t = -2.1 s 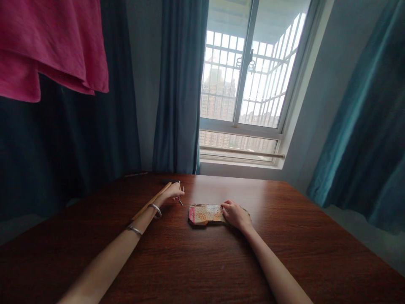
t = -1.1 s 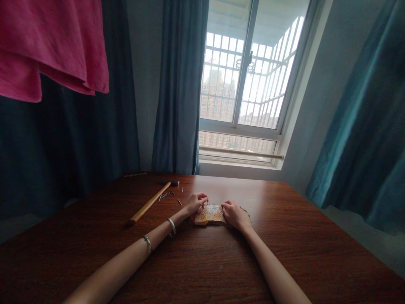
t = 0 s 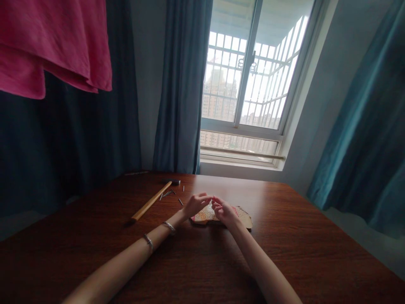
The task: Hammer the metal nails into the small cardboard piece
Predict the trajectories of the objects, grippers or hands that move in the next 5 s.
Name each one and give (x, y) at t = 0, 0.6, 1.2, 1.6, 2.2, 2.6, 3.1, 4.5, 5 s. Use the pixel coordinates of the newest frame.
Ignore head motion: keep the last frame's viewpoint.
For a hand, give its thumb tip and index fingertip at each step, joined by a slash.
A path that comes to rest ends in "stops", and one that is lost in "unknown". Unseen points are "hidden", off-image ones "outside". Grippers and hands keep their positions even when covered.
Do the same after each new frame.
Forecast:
wooden-handled hammer: (157, 197) (157, 197) (157, 197) (157, 197) (157, 197) (157, 197) (157, 197) (165, 193) (180, 195)
small metal nail: (212, 199) (217, 203) (213, 203) (211, 204) (211, 206) stops
left hand: (210, 201)/(213, 200) (210, 227)/(217, 199) (210, 226)/(217, 199) (209, 225)/(213, 197) (208, 203)/(209, 201) (212, 204)/(212, 204) stops
right hand: (215, 194)/(215, 198) (219, 198)/(217, 200) (215, 200)/(213, 200) (214, 201)/(211, 200) (213, 205)/(211, 205) (213, 206)/(211, 206) (177, 206)/(174, 199) (158, 200)/(165, 196) unknown

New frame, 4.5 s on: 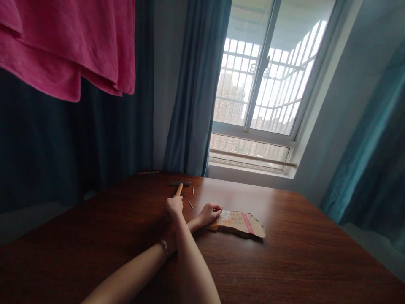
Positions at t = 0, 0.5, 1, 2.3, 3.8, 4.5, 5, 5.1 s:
wooden-handled hammer: (177, 195) (195, 198) (222, 203) (239, 228) (240, 226) (242, 224) (277, 233) (279, 235)

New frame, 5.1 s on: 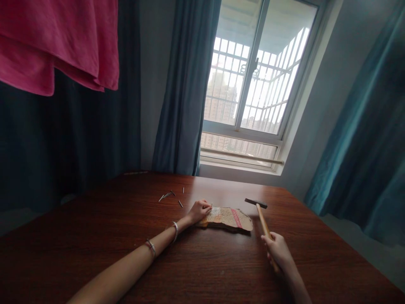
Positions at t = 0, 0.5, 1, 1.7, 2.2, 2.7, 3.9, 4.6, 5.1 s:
small metal nail: (161, 198) (161, 198) (161, 198) (161, 198) (161, 198) (161, 198) (201, 184) (219, 201) (216, 207)
left hand: (212, 208)/(211, 212) (212, 207)/(212, 212) (212, 208)/(212, 211) (206, 207)/(213, 206) (197, 197)/(202, 196) (162, 199)/(159, 196) (199, 188)/(199, 190) (215, 202)/(215, 201) (210, 205)/(214, 198)
right hand: (262, 236)/(264, 240) (259, 238)/(258, 241) (263, 242)/(263, 246) (223, 205)/(222, 204) (223, 210)/(221, 212) (223, 210)/(222, 212) (223, 203)/(218, 200) (222, 200)/(218, 200) (217, 205)/(215, 205)

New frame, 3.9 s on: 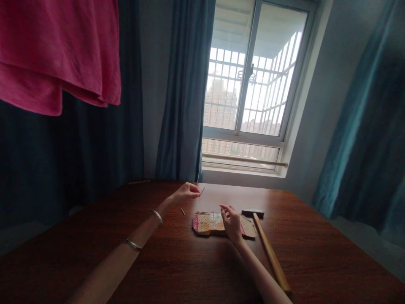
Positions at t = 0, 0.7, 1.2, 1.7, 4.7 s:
wooden-handled hammer: (265, 241) (265, 241) (265, 241) (265, 241) (232, 226)
small metal nail: (202, 191) (220, 208) (218, 214) stops
left hand: (200, 195)/(200, 196) (217, 208)/(217, 207) (212, 212)/(216, 204) (217, 213)/(217, 210) (214, 215)/(216, 214)
right hand: (224, 209)/(220, 207) (223, 207)/(220, 206) (219, 211)/(217, 211) (218, 214)/(215, 213) (241, 248)/(237, 241)

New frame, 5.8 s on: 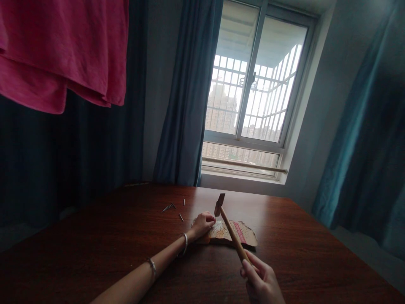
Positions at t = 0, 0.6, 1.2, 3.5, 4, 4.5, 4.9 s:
wooden-handled hammer: (234, 238) (234, 236) (232, 235) hidden (271, 246) stops
left hand: (215, 221)/(215, 224) (214, 221)/(215, 224) (214, 222)/(215, 225) (215, 224)/(216, 216) (201, 201)/(203, 202) (189, 213)/(182, 214) (183, 216)/(180, 215)

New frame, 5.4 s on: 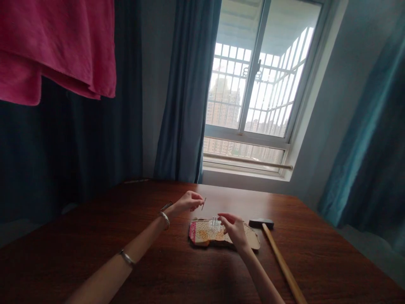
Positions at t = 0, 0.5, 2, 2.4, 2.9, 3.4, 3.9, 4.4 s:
wooden-handled hammer: (276, 252) (276, 252) (276, 252) (276, 252) (276, 252) (278, 253) (243, 240) (238, 240)
small metal nail: (204, 203) (219, 212) (219, 221) stops
left hand: (203, 202)/(203, 205) (219, 212)/(218, 215) (220, 219)/(219, 217) (220, 220)/(219, 220) stops
right hand: (222, 216)/(218, 215) (221, 216)/(218, 215) (220, 222)/(218, 222) (221, 223)/(217, 222) (291, 267)/(289, 264) (284, 274)/(284, 277) (258, 270)/(255, 280) (249, 264)/(249, 282)

